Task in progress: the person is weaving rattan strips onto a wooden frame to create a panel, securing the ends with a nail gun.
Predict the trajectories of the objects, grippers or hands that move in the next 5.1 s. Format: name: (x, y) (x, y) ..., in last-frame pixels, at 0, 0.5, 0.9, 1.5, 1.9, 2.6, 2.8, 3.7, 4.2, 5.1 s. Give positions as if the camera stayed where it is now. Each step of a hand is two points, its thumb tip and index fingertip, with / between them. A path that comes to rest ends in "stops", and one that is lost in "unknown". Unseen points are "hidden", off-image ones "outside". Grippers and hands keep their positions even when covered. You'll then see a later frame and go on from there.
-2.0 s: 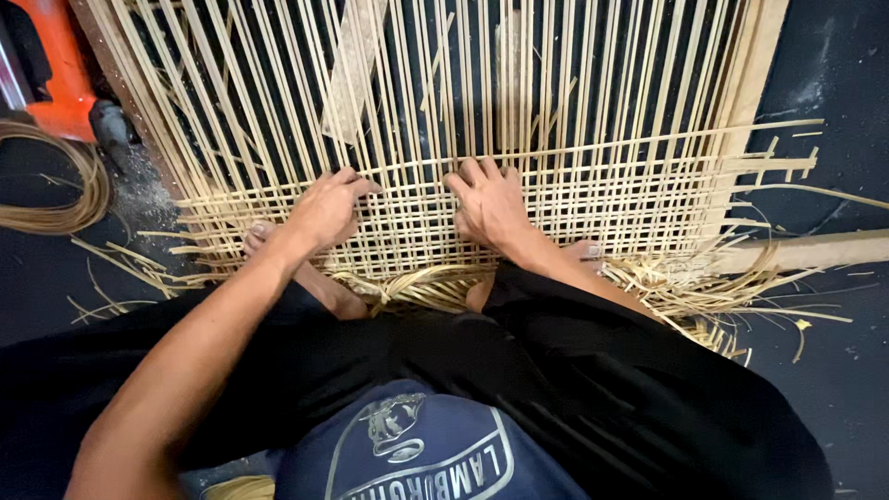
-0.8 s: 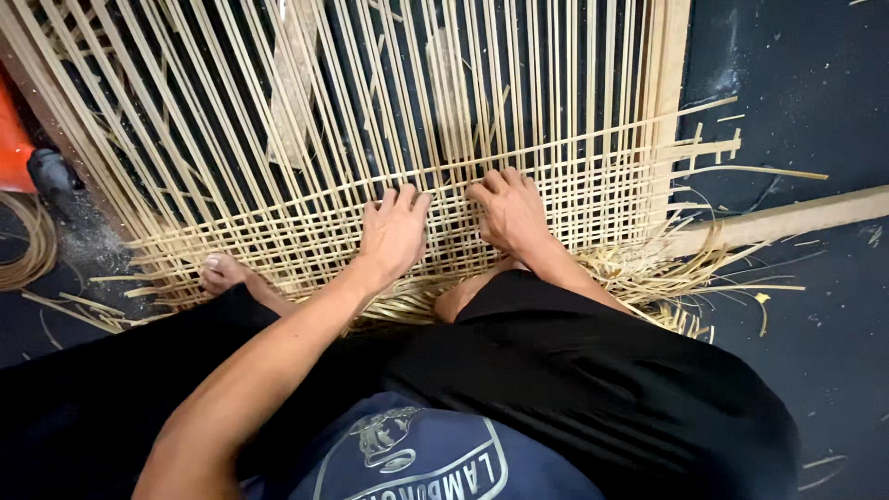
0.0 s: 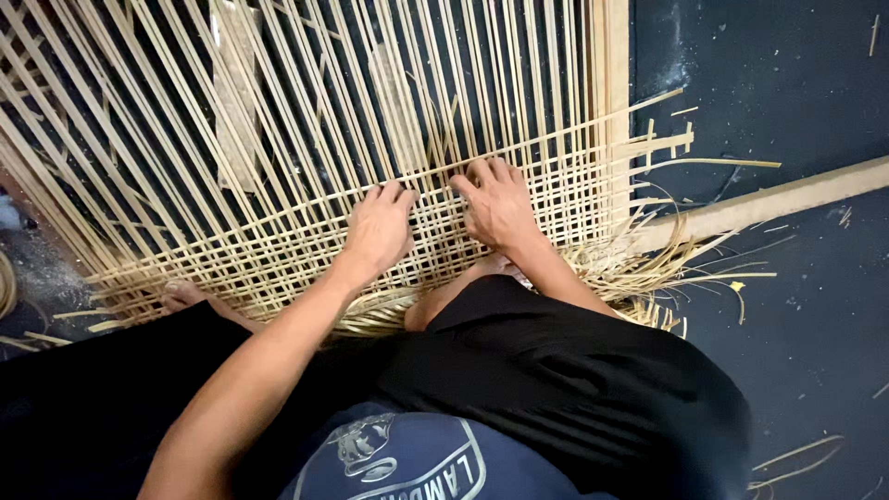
long rattan strip: (406, 178) (406, 178) (389, 182) (378, 204) (400, 203) (399, 202) (399, 202) hidden hidden hidden
short rattan strip: hidden hidden hidden hidden hidden (605, 211) (556, 204) (387, 190) (386, 174) (381, 172)
left hand: (404, 230)/(415, 203) (405, 268)/(415, 231) (240, 217)/(265, 197) (249, 252)/(272, 225) (329, 234)/(343, 213) (503, 214)/(502, 206) (492, 247)/(488, 248) (391, 184)/(393, 194) (384, 176)/(390, 184) (377, 188)/(383, 180)
right hand: (477, 210)/(456, 184) (524, 194)/(506, 176) (443, 185)/(441, 165) (470, 196)/(477, 199) (490, 186)/(497, 188) (687, 201)/(691, 202) (639, 188)/(647, 190) (392, 156)/(403, 147) (402, 148)/(413, 144) (406, 123)/(416, 118)

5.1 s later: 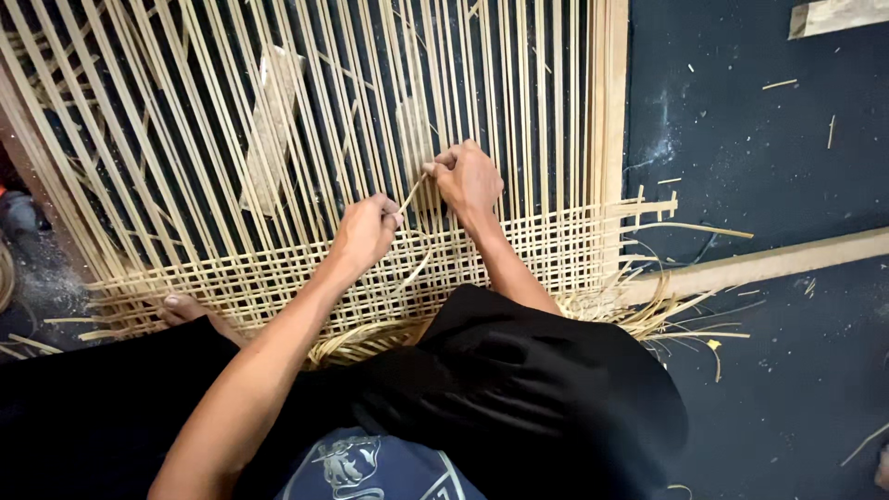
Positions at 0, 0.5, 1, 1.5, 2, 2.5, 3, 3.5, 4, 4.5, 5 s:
short rattan strip: (400, 210) (401, 203) (406, 188) (413, 177) (396, 200) (404, 182) (408, 177) (406, 178) (416, 176) (416, 179) (431, 170)
left hand: (396, 224)/(401, 218) (401, 214)/(406, 213) (405, 199)/(408, 196) (408, 189)/(410, 187) (387, 218)/(393, 217) (396, 201)/(396, 201) (397, 197)/(401, 199) (395, 195)/(399, 195) (395, 201)/(400, 201) (391, 196)/(397, 198) (403, 184)/(412, 191)
right hand: (427, 169)/(436, 165) (441, 171)/(443, 174) (442, 156)/(447, 147) (446, 159)/(447, 156) (457, 155)/(461, 147) (478, 152)/(480, 146) (481, 158)/(481, 160) (479, 152)/(484, 153) (493, 147)/(499, 145) (484, 131)/(496, 128) (509, 140)/(518, 136)

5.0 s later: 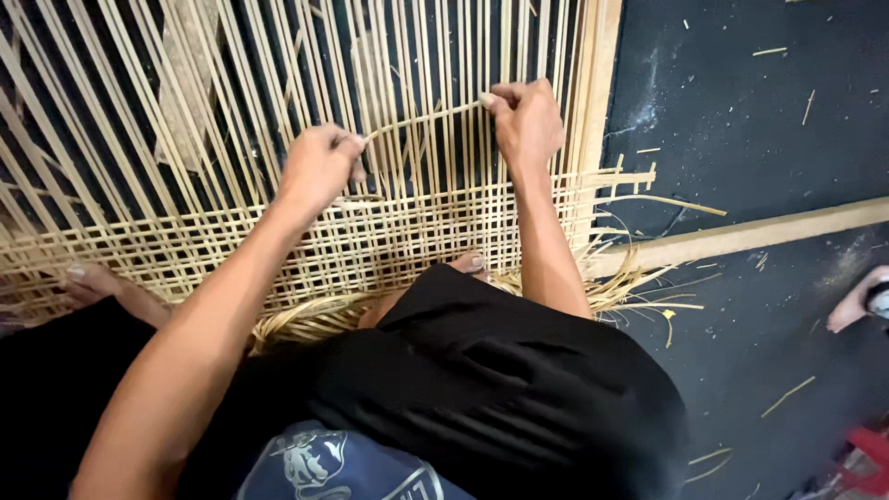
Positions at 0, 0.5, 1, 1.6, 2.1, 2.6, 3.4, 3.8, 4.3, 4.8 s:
short rattan strip: (392, 126) (412, 118) (394, 121) (397, 126) (403, 125) (417, 119) (443, 110) (453, 105) (475, 103) (521, 163)
left hand: (357, 143)/(368, 151) (369, 139)/(379, 149) (345, 162)/(351, 162) (340, 161)/(347, 165) (347, 154)/(350, 158) (358, 149)/(359, 155) (367, 144)/(378, 148) (372, 143)/(382, 141) (383, 148)/(399, 144) (396, 198)/(391, 185)
right hand: (485, 95)/(495, 90) (513, 92)/(516, 97) (504, 85)/(513, 81) (498, 82)/(509, 76) (505, 77)/(512, 70) (515, 76)/(524, 75) (551, 70)/(554, 62) (554, 71)/(571, 57) (582, 88)/(587, 99) (645, 165)/(648, 173)

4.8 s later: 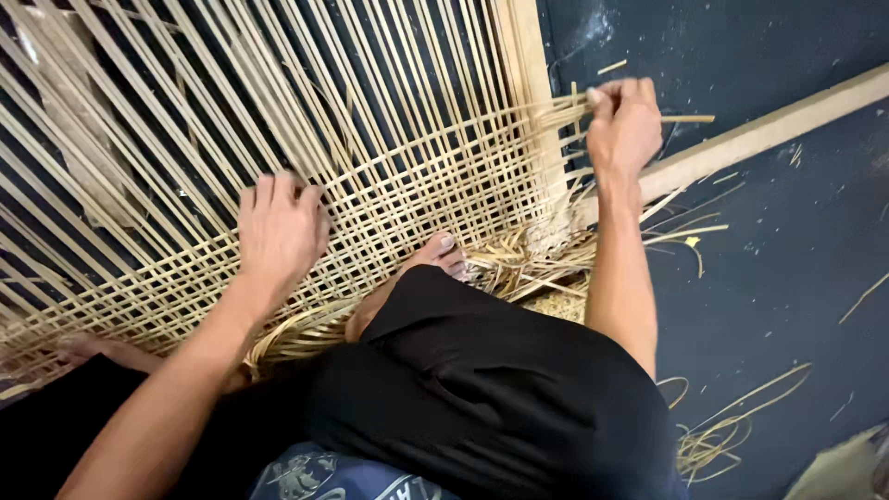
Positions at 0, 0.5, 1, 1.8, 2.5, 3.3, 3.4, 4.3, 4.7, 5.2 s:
short rattan strip: (444, 132) (493, 131) (504, 126) (485, 134) (498, 124) (517, 123) (511, 126) (511, 116) stops
left hand: (319, 208)/(312, 195) (391, 210)/(410, 160) (552, 116)/(558, 111) (498, 120)/(516, 75) (516, 95)/(523, 91) (539, 109)/(544, 112) (536, 109)/(537, 112) (528, 103)/(534, 107) (541, 91)/(541, 107) (526, 95)/(540, 107)
right hand: (594, 91)/(600, 99) (596, 95)/(600, 106) (582, 84)/(581, 80) (537, 88)/(543, 73) (529, 86)/(539, 88) (566, 79)/(562, 73) (553, 75)/(547, 69) (573, 66)/(566, 55) (550, 113)/(543, 82) (565, 82)/(563, 60)

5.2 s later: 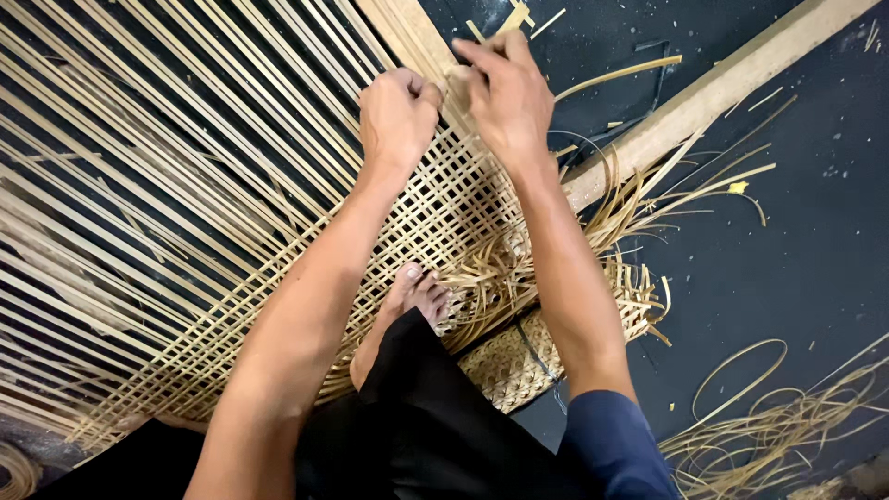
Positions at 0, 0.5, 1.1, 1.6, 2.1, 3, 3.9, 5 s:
orange pneumatic nail gun: hidden hidden hidden hidden outside outside outside (625, 198)
short rattan strip: (406, 132) (409, 129) (424, 133) (429, 137) (424, 148) (428, 135) stops
left hand: (422, 100)/(441, 110) (447, 92)/(426, 81) (432, 158)/(433, 118) (419, 176)/(437, 138) (38, 493)/(49, 446) outside outside (448, 255)/(452, 223)
right hand: (466, 68)/(456, 42) (452, 68)/(452, 55) (494, 63)/(511, 68) (519, 62)/(523, 62) (542, 60)/(545, 51) outside outside (565, 202)/(656, 172)

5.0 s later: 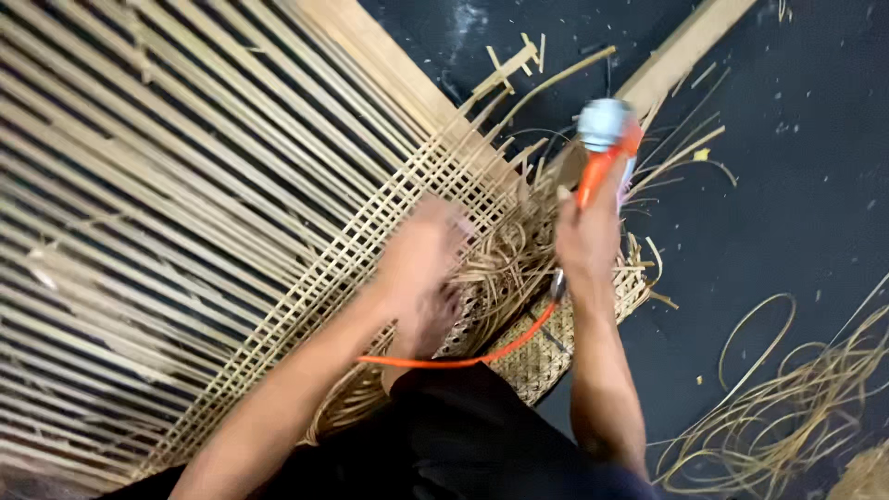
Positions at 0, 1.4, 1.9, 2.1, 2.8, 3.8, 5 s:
orange pneumatic nail gun: (603, 164) (601, 143) (601, 143) (601, 143) (608, 140) (519, 126) (519, 127)
short rattan strip: (424, 147) (428, 135) (437, 133) (435, 134) (440, 136) (442, 134) (448, 138)
left hand: (467, 238)/(465, 213) (447, 146)/(451, 118) (458, 106)/(452, 94) (455, 114)/(441, 95) (442, 116)/(438, 100) stops
right hand: (555, 178)/(623, 140) (473, 88)/(490, 96) (477, 78)/(503, 88) (476, 80)/(498, 87) (569, 168)/(625, 129) (538, 131)/(505, 154) (537, 112)/(504, 131)

